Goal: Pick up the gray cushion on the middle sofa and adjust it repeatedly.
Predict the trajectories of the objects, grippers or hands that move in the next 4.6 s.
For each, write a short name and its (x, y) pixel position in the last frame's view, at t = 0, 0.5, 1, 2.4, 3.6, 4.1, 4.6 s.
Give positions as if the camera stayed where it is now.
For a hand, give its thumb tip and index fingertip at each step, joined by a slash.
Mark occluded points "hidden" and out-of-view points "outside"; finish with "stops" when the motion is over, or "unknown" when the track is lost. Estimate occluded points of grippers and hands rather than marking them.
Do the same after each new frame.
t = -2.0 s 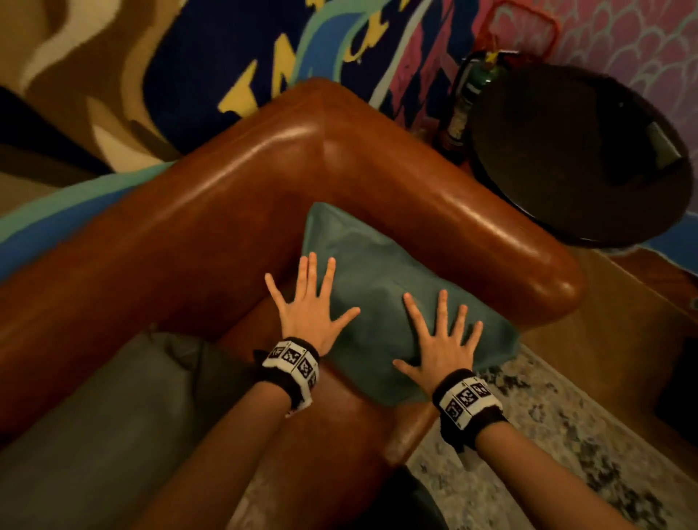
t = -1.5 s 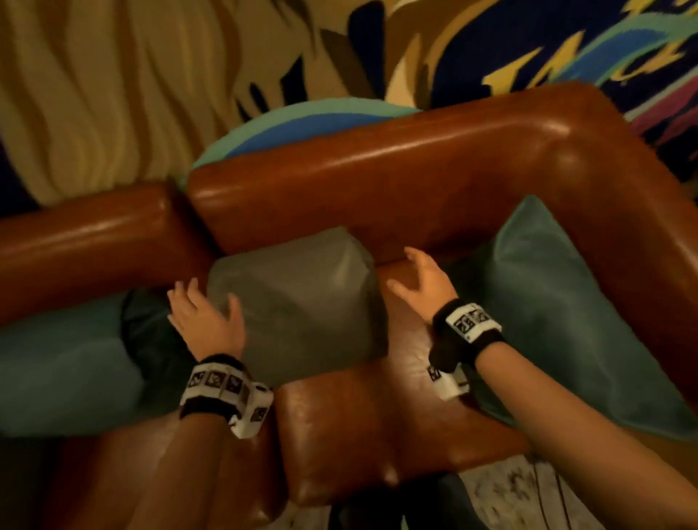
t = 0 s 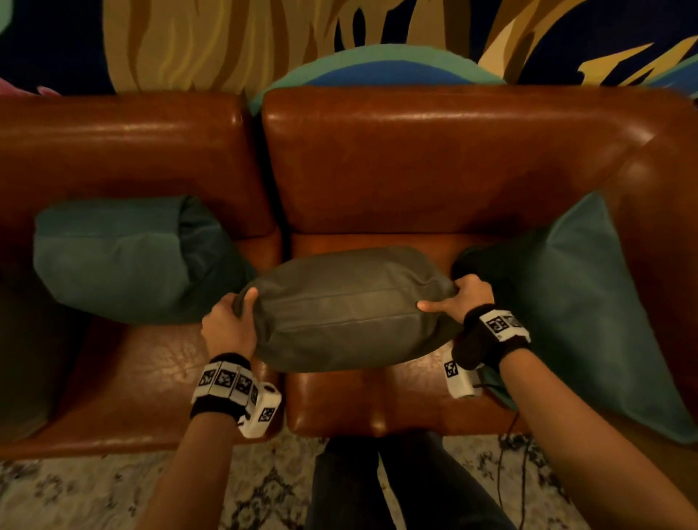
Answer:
gray cushion: (349, 308) (358, 327) (352, 328) (320, 360) (361, 337) (341, 327) (346, 327)
left hand: (252, 287)/(245, 305) (252, 293)/(245, 320) (314, 322)/(308, 288) (272, 336)/(289, 343) (275, 306)/(295, 306) (259, 304)/(279, 306) (255, 302)/(265, 300)
right hand: (415, 304)/(445, 300) (454, 265)/(460, 285) (409, 304)/(444, 262) (418, 340)/(421, 342) (453, 328)/(452, 332) (442, 296)/(445, 290) (434, 299)/(439, 294)

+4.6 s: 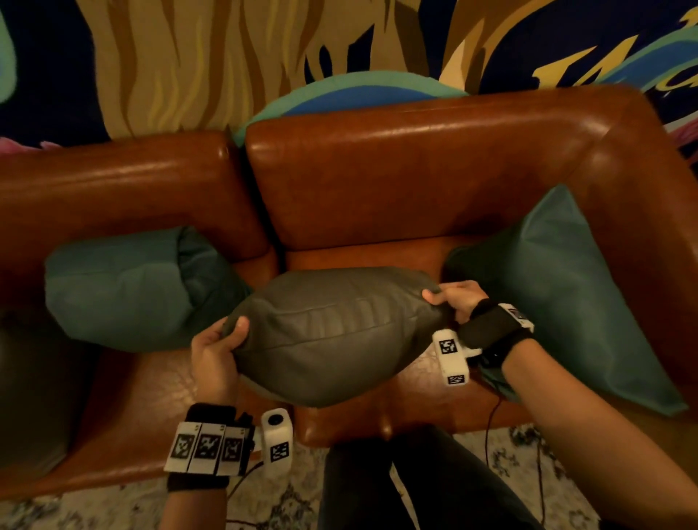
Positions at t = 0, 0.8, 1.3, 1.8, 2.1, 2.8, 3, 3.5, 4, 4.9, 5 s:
gray cushion: (336, 333) (338, 336) (355, 331) (354, 337) (354, 329) (332, 334) (329, 335) (326, 343) (321, 343) (333, 334) (335, 333)
left hand: (248, 317)/(258, 315) (224, 334)/(231, 352) (242, 325)/(249, 336) (231, 317)/(234, 343) (353, 383)/(320, 317) (255, 350)/(259, 345) (246, 347)/(254, 348) (245, 343)/(254, 351) (231, 342)/(244, 356) (229, 352)/(234, 350) (232, 348)/(236, 346)
right hand: (419, 300)/(424, 295) (411, 299)/(438, 306) (440, 280)/(448, 286) (438, 259)/(455, 298) (334, 283)/(357, 296) (397, 283)/(417, 287) (386, 300)/(395, 300) (372, 324)/(390, 310) (400, 285)/(390, 301) (452, 282)/(444, 280) (453, 279)/(448, 278)

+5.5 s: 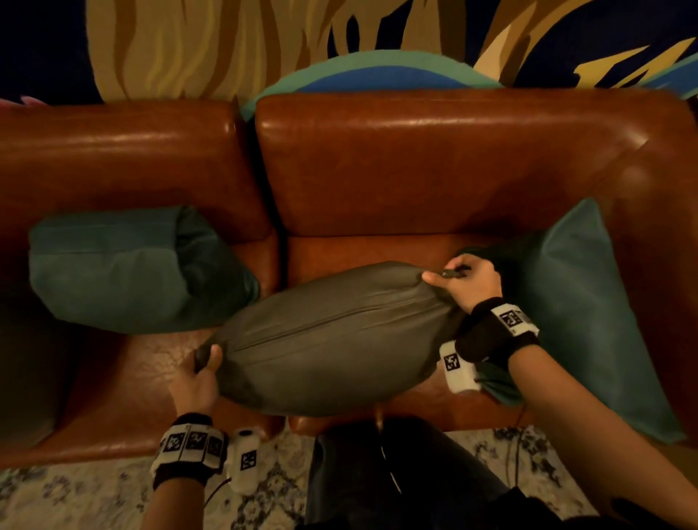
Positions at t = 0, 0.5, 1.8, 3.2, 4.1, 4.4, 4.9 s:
gray cushion: (336, 339) (344, 344) (363, 295) (330, 316) (373, 245) (372, 223) (370, 204)
left hand: (214, 346)/(209, 348) (244, 346)/(215, 341) (253, 287)/(255, 301) (215, 272)/(210, 333) (349, 279)/(280, 263) (366, 256)/(295, 246) (368, 225)/(293, 228)
right hand: (425, 272)/(446, 273) (411, 290)/(429, 299) (445, 238)/(446, 253) (442, 269)/(447, 266) (387, 285)/(457, 256) (380, 251)/(455, 237) (380, 215)/(441, 204)

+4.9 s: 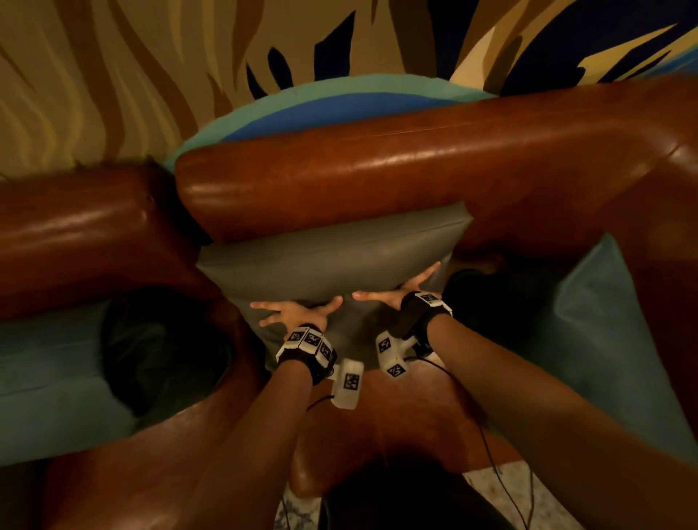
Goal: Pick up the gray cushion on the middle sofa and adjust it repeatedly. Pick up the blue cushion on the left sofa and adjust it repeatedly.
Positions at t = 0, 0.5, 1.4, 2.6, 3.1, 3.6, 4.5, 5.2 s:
gray cushion: (338, 282) (344, 312) (358, 316) (361, 302) (372, 313) stops
teal blue cushion: (104, 372) (104, 372) (104, 372) (104, 372) (104, 372) (104, 372) (94, 370) (121, 390)
left hand: (341, 291)/(252, 305) (228, 254)/(212, 272) (206, 308)/(180, 306) (324, 351)/(286, 294) (288, 512)/(256, 470) outside outside outside
right hand: (353, 289)/(425, 250) (442, 226)/(459, 243) (487, 247)/(505, 269) (444, 349)/(461, 272) (537, 407)/(548, 342) (384, 450)/(347, 397) (67, 372)/(118, 332) (135, 426)/(135, 414)

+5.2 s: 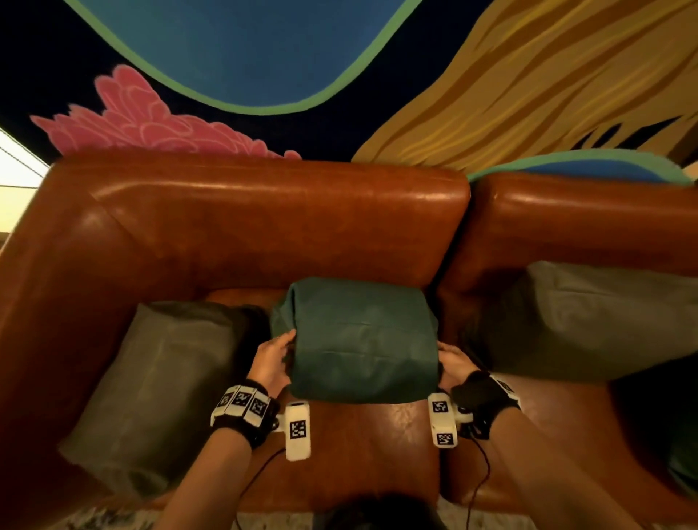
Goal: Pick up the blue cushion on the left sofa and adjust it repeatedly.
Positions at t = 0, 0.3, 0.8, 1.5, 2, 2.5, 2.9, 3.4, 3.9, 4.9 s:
teal blue cushion: (358, 340) (358, 343) (360, 342) (364, 375) (360, 375) (364, 374) (357, 367) (331, 374) (345, 379) (370, 359)
left hand: (297, 332)/(305, 333) (291, 330)/(291, 332) (276, 325)/(259, 324) (261, 340)/(250, 348) (261, 351)/(248, 343) (264, 350)/(258, 327) (315, 369)/(305, 339) (397, 367)/(381, 340) (378, 350)/(374, 362) (358, 325)/(321, 300)
right hand: (422, 356)/(416, 348) (435, 354)/(426, 346) (449, 329)/(461, 329) (462, 349)/(468, 350) (461, 355)/(470, 355) (477, 337)/(494, 359) (427, 345)/(459, 319) (391, 340)/(378, 320) (462, 383)/(469, 404) (453, 315)/(453, 332)

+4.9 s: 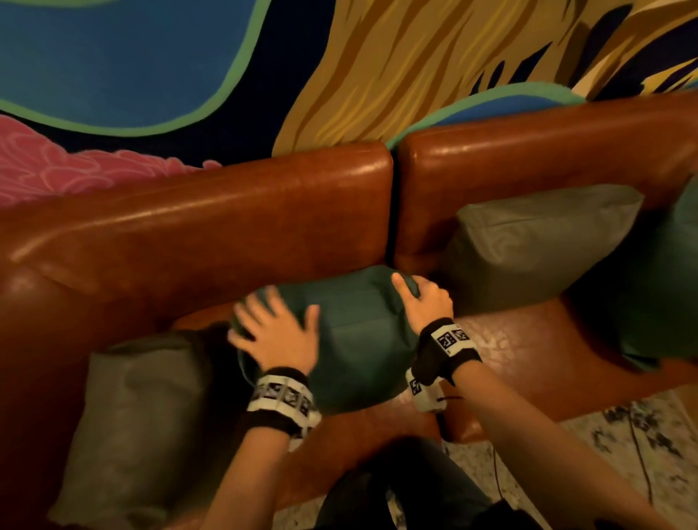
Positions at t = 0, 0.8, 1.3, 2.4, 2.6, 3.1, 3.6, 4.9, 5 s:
teal blue cushion: (338, 339) (325, 347) (349, 350) (405, 288) (391, 301) (347, 316) (396, 303) (321, 305) (323, 303)
left hand: (312, 310)/(272, 296) (306, 300)/(304, 301) (274, 322)/(255, 335) (336, 343)/(317, 325) (317, 349)/(312, 340) (251, 338)/(250, 335) (242, 358)/(237, 352) (235, 294)/(240, 308) (252, 303)/(245, 318)
right hand: (395, 276)/(402, 291) (434, 333)/(437, 358) (411, 310)/(421, 307) (374, 304)/(374, 287) (452, 252)/(484, 237) (444, 236)/(457, 269) (308, 246)/(348, 271) (376, 282)/(399, 287) (378, 287)/(400, 296)

